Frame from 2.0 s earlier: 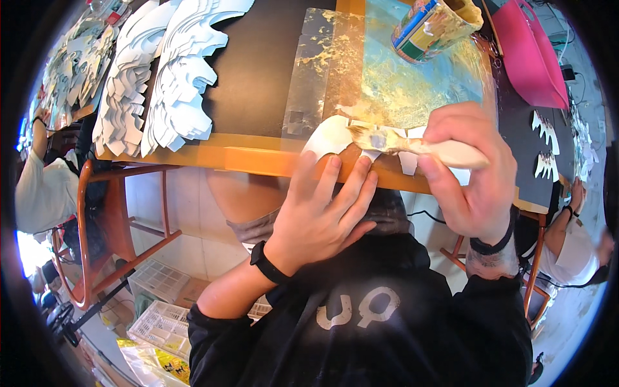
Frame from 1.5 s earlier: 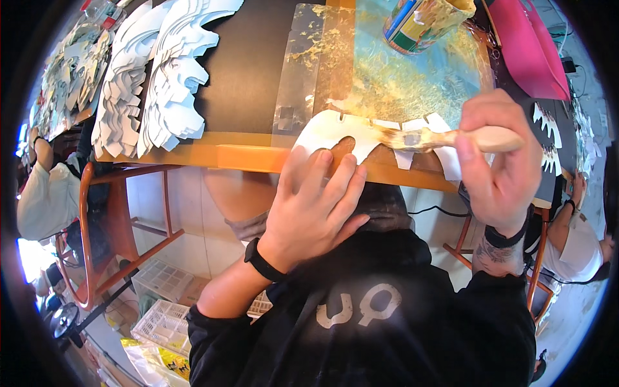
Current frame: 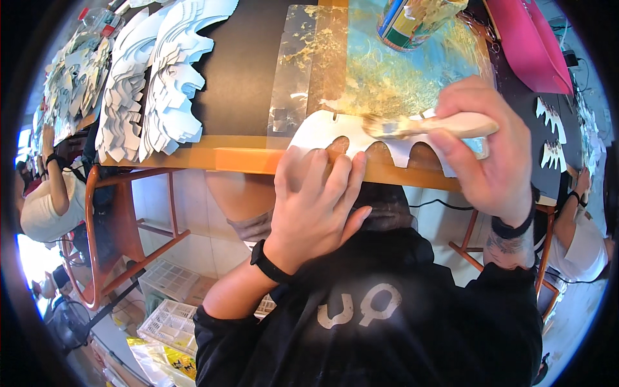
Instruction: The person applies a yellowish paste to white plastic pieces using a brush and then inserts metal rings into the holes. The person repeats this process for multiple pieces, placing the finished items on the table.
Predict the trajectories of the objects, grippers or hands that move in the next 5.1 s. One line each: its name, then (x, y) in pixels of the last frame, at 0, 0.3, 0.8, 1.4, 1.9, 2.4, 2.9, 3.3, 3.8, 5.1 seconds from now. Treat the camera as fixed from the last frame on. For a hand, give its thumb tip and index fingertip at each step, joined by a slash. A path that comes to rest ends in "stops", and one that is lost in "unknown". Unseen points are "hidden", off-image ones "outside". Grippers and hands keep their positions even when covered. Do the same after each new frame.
wooden-handled glue brush: (430, 126) (435, 132) (471, 135) (524, 112) (483, 132) (454, 138) (479, 133) (491, 133) (460, 126) (493, 135)
left hand: (362, 208)/(358, 159) (362, 208)/(359, 159) (359, 209)/(359, 159) (367, 207)/(364, 164) (415, 223)/(414, 173) (419, 221)/(413, 173) (420, 225)/(409, 179) (423, 228)/(409, 181) (420, 227)/(407, 181) (435, 219)/(439, 169)
right hand: (447, 132)/(453, 110) (448, 136)/(455, 117) (470, 143)/(475, 121) (566, 134)/(562, 110) (490, 128)/(497, 113) (472, 135)/(479, 123) (487, 141)/(487, 121) (499, 140)/(499, 118) (484, 129)/(481, 112) (504, 132)/(511, 122)

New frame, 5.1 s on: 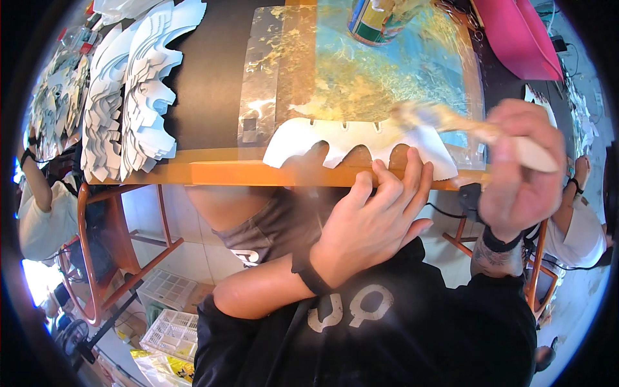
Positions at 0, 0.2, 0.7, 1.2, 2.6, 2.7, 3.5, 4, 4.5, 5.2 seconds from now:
wooden-handled glue brush: (474, 129) (473, 111) (472, 147) (461, 127) (490, 128) (469, 152) (470, 159) (501, 182) (504, 160) (489, 138)
right hand: (487, 125)/(495, 114) (492, 116)/(500, 104) (489, 148)/(496, 134) (481, 132)/(488, 119) (510, 157)/(511, 142) (484, 180)/(487, 162) (488, 189)/(484, 167) (520, 203)/(517, 184) (528, 178)/(525, 160) (521, 148)/(516, 133)

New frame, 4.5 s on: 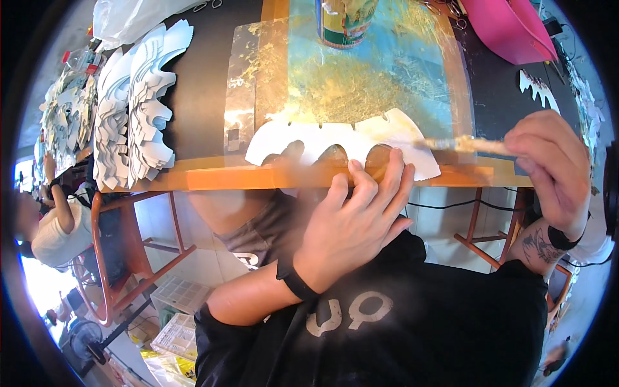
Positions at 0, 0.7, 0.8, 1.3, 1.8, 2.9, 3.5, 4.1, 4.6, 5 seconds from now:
wooden-handled glue brush: (482, 146) (468, 125) (497, 116) outside outside stops
oval metal ring: hidden hidden hidden hidden hidden hidden (441, 70) (379, 118) (375, 112) (374, 117)
oval metal ring: hidden hidden hidden hidden hidden hidden (435, 81) (425, 73) stops
left hand: (399, 219)/(404, 167) (398, 218)/(403, 167) (400, 219)/(404, 169) (308, 222)/(311, 219) (274, 221)/(274, 219) (257, 149)/(238, 131) (247, 156)/(233, 137) (417, 231)/(420, 186) (421, 236)/(424, 186) (419, 240)/(421, 191)
right hand: (518, 165)/(510, 144) (511, 134)/(502, 118) (543, 134)/(534, 115) outside outside (518, 3)/(518, 5) (453, 72)/(446, 65) (395, 114)/(393, 105) (432, 132)/(402, 114) (424, 158)/(384, 124)

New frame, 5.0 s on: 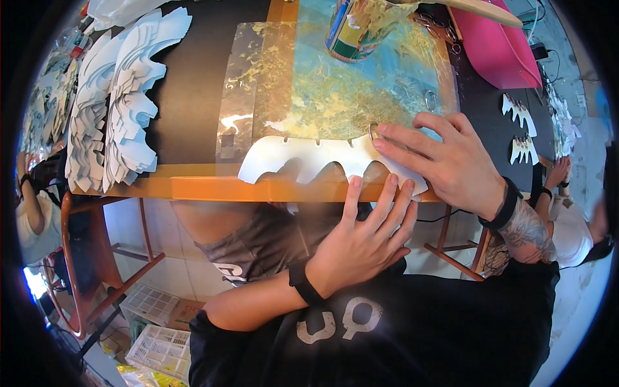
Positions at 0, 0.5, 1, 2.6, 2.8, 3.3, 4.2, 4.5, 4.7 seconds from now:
oval metal ring: (430, 100) (430, 100) (429, 99) (349, 142) stops
left hand: (405, 252)/(409, 206) (398, 251)/(406, 211) (359, 231)/(354, 193) (355, 247)/(352, 211) (348, 245)/(348, 214) (302, 246)/(313, 236) (207, 106)/(207, 84) outside outside
right hand: (414, 175)/(382, 142) (429, 149)/(410, 114) (433, 112)/(436, 91) (401, 174)/(360, 150) (392, 172)/(363, 149) (458, 111)/(443, 91) unknown

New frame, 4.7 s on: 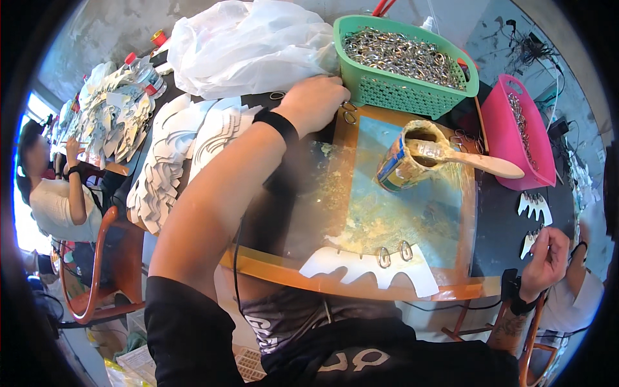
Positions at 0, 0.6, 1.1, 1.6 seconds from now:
oval metal ring: hidden (304, 124) (309, 123) (381, 242)
left hand: (335, 103)/(341, 99) (322, 110)/(322, 103) (303, 130)/(301, 120) (374, 240)/(363, 232)
right hand: (544, 234)/(546, 229) (533, 250)/(535, 248) (527, 260)/(530, 259) (413, 289)/(425, 283)

